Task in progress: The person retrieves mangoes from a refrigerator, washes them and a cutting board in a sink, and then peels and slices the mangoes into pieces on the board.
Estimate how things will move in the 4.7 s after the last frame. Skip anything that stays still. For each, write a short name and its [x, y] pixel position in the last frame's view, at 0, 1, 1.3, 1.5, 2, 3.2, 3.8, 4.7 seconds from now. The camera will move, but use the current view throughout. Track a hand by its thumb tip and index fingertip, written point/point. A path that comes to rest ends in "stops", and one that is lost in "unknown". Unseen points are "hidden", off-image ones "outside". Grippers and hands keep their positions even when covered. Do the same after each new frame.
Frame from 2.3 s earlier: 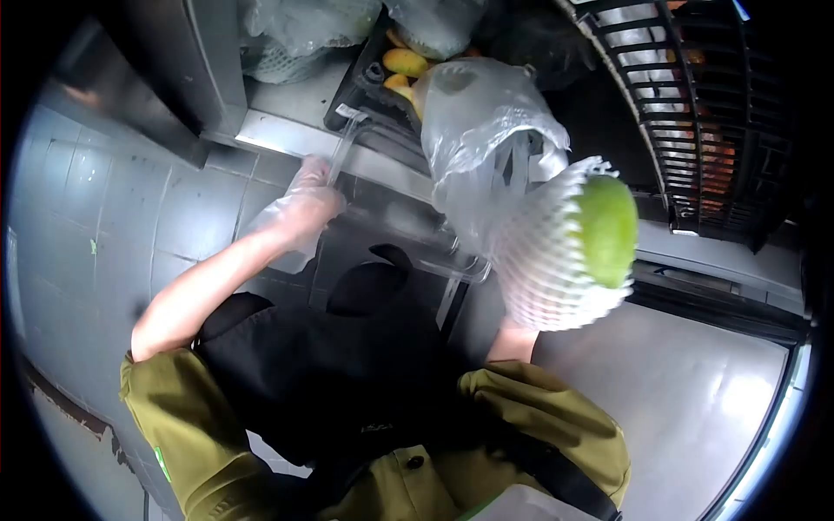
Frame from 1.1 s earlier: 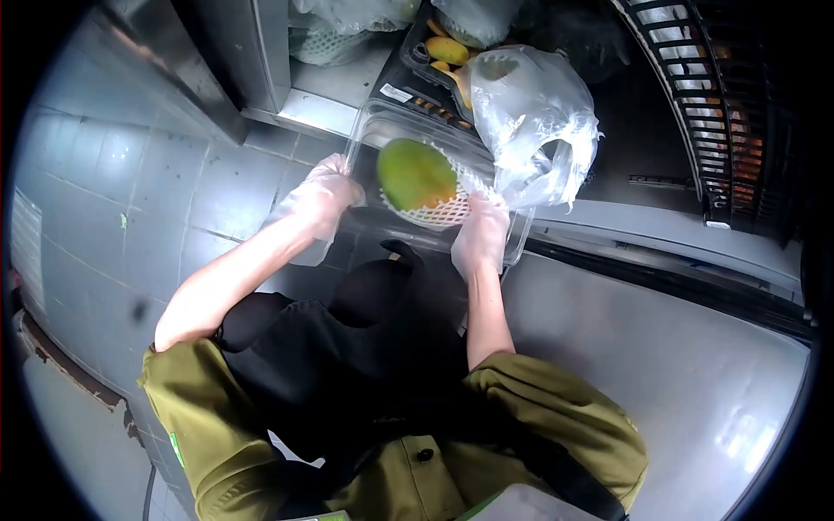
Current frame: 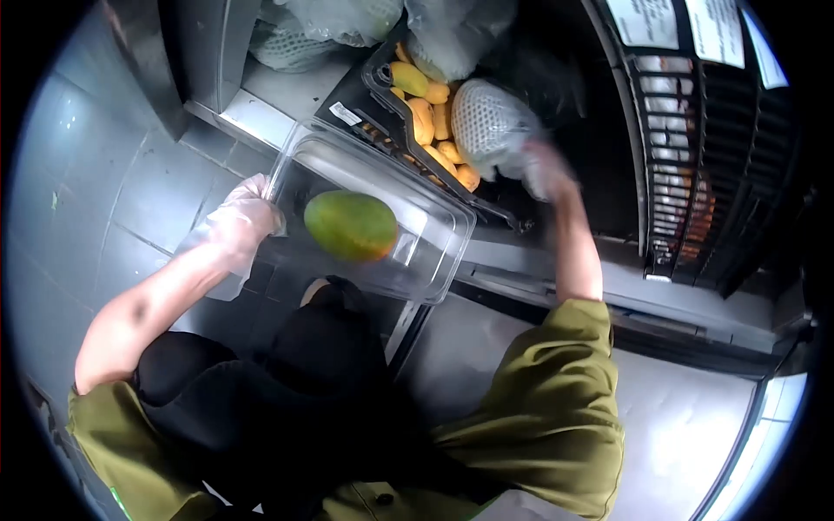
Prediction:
clear plastic container: [371, 215] [373, 208] [372, 211] [372, 209] [373, 212] [389, 206] [395, 209] [402, 225]
green mango with orange-red blush: [351, 225] [354, 225] [356, 226] [356, 224] [360, 225] [371, 222] [373, 221] [379, 233]
white plastic bag: [521, 124] [542, 38] [551, 11] [551, 11] [551, 11] [551, 11] [551, 11] hidden
clear plastic bag of netted mangoes: hidden [517, 94] [522, 94] [526, 94] [529, 92] [530, 88] [504, 115] [504, 113]
left hand: [278, 220]/[280, 202] [283, 216]/[284, 202] [287, 222]/[280, 206] [286, 224]/[281, 205] [290, 225]/[294, 204] [442, 152]/[445, 132] [353, 196]/[358, 180] [320, 222]/[325, 203]
right hand: [522, 150]/[521, 144] [542, 65]/[581, 65] [490, 105]/[531, 83] [503, 103]/[535, 84] [529, 55]/[534, 53] [548, 49]/[571, 43] [523, 125]/[544, 124] [556, 146]/[547, 138]

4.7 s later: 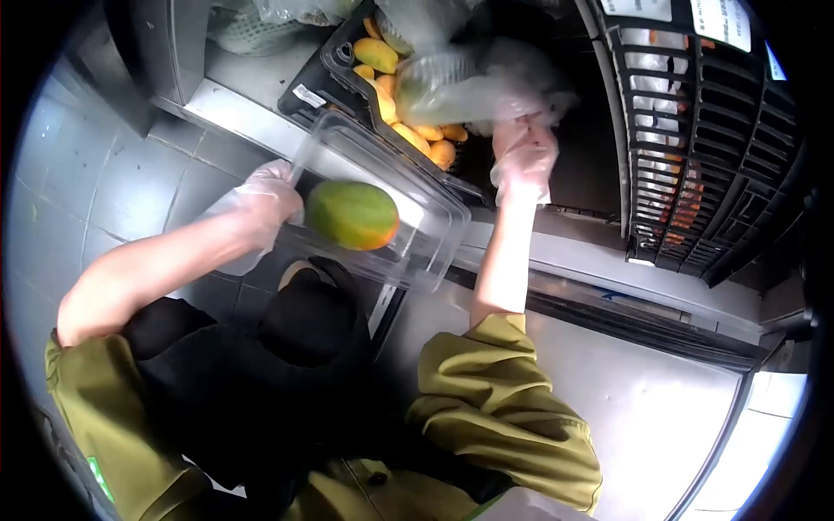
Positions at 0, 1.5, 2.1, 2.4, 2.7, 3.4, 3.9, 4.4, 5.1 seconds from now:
clear plastic container: [375, 206] [376, 201] [371, 205] [365, 191] [238, 191] [311, 384] stops
green mango with orange-red blush: [352, 215] [356, 200] [361, 211] [386, 213] [358, 201] [331, 395] stops
clear plastic bag of netted mangoes: [480, 89] [477, 111] [466, 111] [470, 108] [467, 106] [501, 128] [503, 134] [493, 135] [480, 120]
left hand: [290, 208]/[294, 189] [312, 194]/[315, 187] [317, 199]/[315, 190] [331, 166]/[309, 143] unknown
right hand: [535, 123]/[526, 114] [499, 152]/[503, 152] [499, 143]/[494, 141] [503, 144]/[495, 142] [499, 141]/[495, 139] [467, 135]/[474, 130] [498, 120]/[484, 115] [461, 115]/[463, 120] [490, 168]/[486, 171]

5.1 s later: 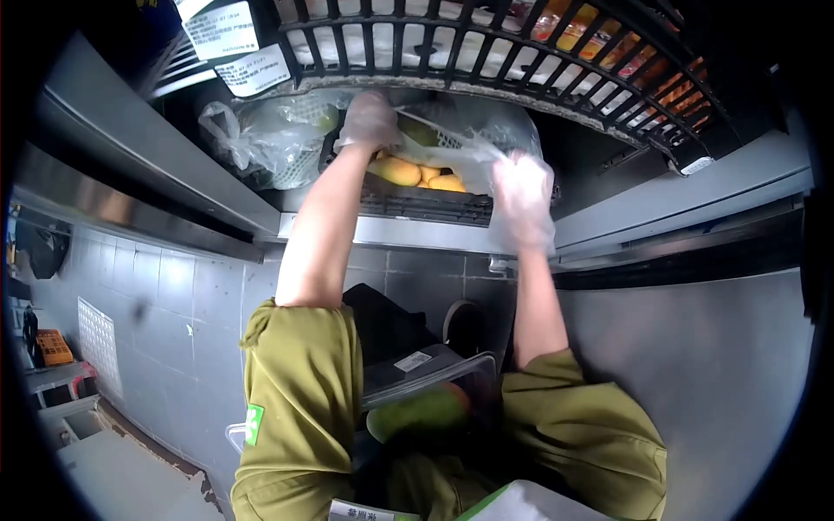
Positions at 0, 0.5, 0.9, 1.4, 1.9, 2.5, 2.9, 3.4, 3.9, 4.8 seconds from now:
clear plastic container: [417, 401] [417, 401] [417, 401] [417, 401] [417, 401] [417, 401] [417, 401] [417, 401] [308, 442] [217, 391]
green mango with orange-red blush: [418, 413] [418, 413] [418, 413] [418, 413] [418, 413] [418, 413] [418, 413] [418, 413] [334, 397] [207, 350]
large green mango: [420, 130] [420, 130] [435, 161] [422, 157] [467, 178] [410, 219] [463, 233] [457, 209] [294, 446] [234, 464]
white foam fruit net: hidden [427, 127] [417, 130] [410, 133] [459, 137] [407, 167] [437, 134] [399, 145] [399, 145] [450, 75]
clear plastic bag of netted mangoes: [469, 137] [458, 135] [481, 142] [449, 136] [475, 140] [475, 140] [475, 140] [475, 140] [475, 140] [471, 92]
left hand: [386, 127]/[381, 122] [378, 130]/[391, 123] [405, 125]/[410, 117] [355, 122]/[360, 112] [379, 133]/[365, 119] [401, 163]/[401, 167] [424, 108]/[409, 86] [337, 160]/[334, 128] [300, 382]/[287, 384] [170, 473]/[168, 465]
right hand: [493, 172]/[497, 176] [477, 163]/[473, 147] [422, 137]/[430, 130] [430, 134]/[438, 133] [504, 182]/[497, 165] [439, 213]/[426, 199] [497, 253]/[489, 225] [511, 226]/[476, 201] [345, 473]/[283, 385] [442, 127]/[444, 102]

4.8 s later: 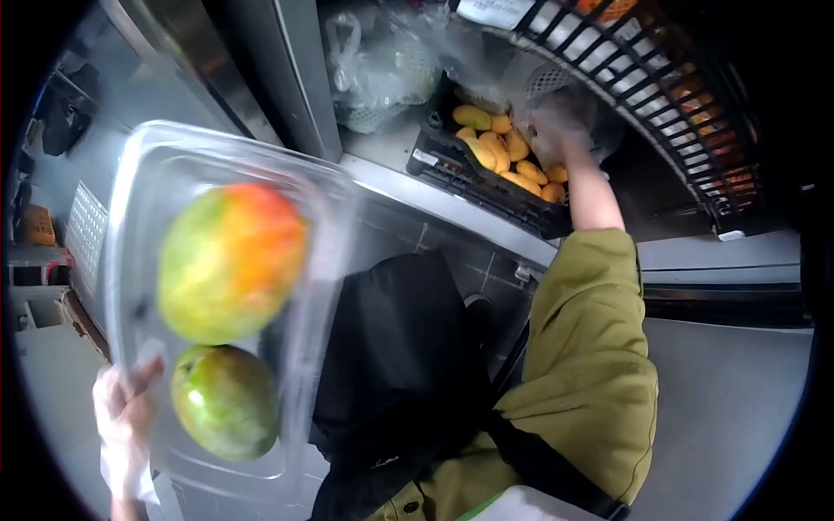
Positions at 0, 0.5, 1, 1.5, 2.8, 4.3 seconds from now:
clear plastic container: [228, 313] [159, 353] [99, 364] [59, 338] hidden hidden
green mango with orange-red blush: [232, 263] [178, 305] [125, 335] [87, 310] hidden hidden
large green mango: [224, 401] [187, 407] [124, 415] [86, 381] hidden hidden
white foam fruit net: [547, 89] [546, 233] [656, 90] [656, 90] hidden hidden
clear plastic bag of netted mangoes: [567, 111] [566, 144] [566, 144] [566, 144] hidden hidden
stainless steel refrigerator door: [710, 397] [710, 397] [696, 336] [727, 349] [102, 26] hidden
left hand: [145, 397]/[144, 386] [135, 419]/[136, 403] [95, 431]/[101, 418] [69, 415]/[65, 423] unknown
right hand: [531, 130]/[538, 109] [608, 257]/[604, 235] [771, 352]/[774, 307] unknown

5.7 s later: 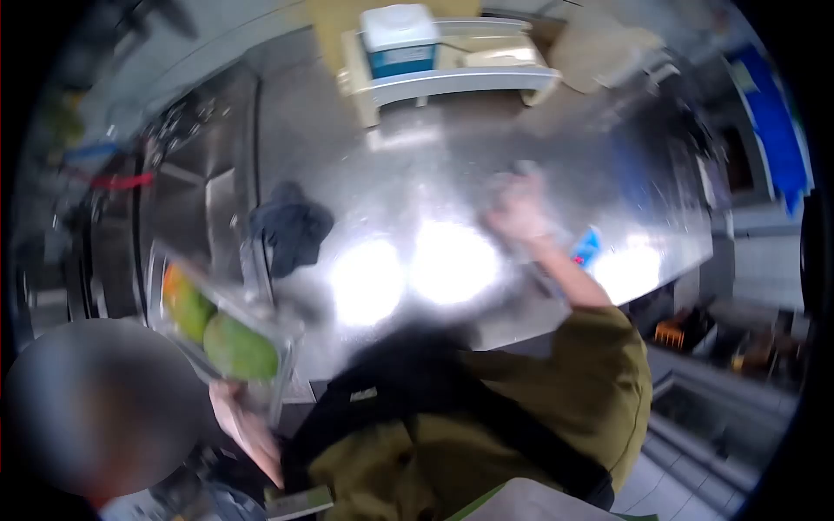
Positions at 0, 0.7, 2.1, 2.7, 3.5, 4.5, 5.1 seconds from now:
clear plastic container: [222, 332] [228, 347] [134, 279] [247, 218] [230, 213] stops
green mango with orange-red blush: [186, 302] [190, 316] [130, 255] [249, 196] [234, 187] stops
large green mango: [240, 348] [248, 361] [129, 296] [238, 234] [230, 230] stops
digital kitchen scale: [563, 247] [625, 208] stops
dark gray cloth: [291, 228] [291, 241] [293, 108] stops
yellow cutting board: [358, 26] [358, 26] [358, 26] [358, 26] [358, 26] outside outside
left hand: [225, 387]/[232, 384] [232, 399]/[233, 396] [122, 311]/[124, 297] [218, 240]/[219, 241] [187, 208]/[192, 208] outside outside
right hand: [491, 207]/[495, 191] [278, 241]/[276, 226] [196, 119]/[198, 111] [200, 170]/[192, 178] [204, 176]/[208, 179] [298, 96]/[300, 104] [338, 91]/[338, 102]

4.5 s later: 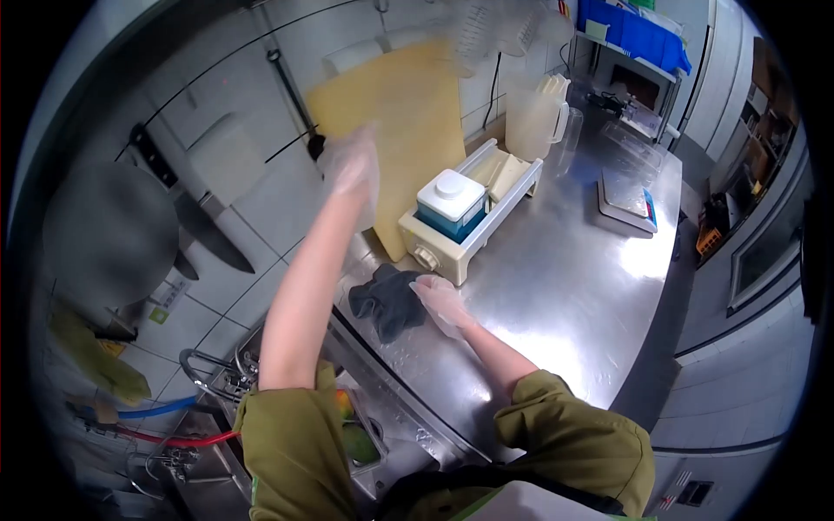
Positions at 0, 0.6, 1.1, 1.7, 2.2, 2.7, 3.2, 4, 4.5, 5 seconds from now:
yellow cutting board: [397, 130] [388, 132] [330, 224] [352, 444] [341, 448] [289, 472] [297, 447] [302, 441] [303, 492] [322, 517]
left hand: [373, 126]/[366, 121] [365, 143]/[353, 140] [180, 235]/[181, 217] [251, 519]/[266, 505] [277, 494]/[288, 486] [245, 519]/[254, 513] [236, 489]/[252, 487] [244, 488]/[262, 490] [212, 503]/[223, 499] outside
right hand: [415, 284]/[415, 291] [436, 267]/[432, 277] [372, 261]/[415, 231] [351, 386]/[370, 369] [294, 398]/[313, 375] [276, 389]/[284, 366] [304, 370]/[317, 363] [321, 433]/[317, 425] [359, 447]/[370, 448] [378, 477]/[389, 477]

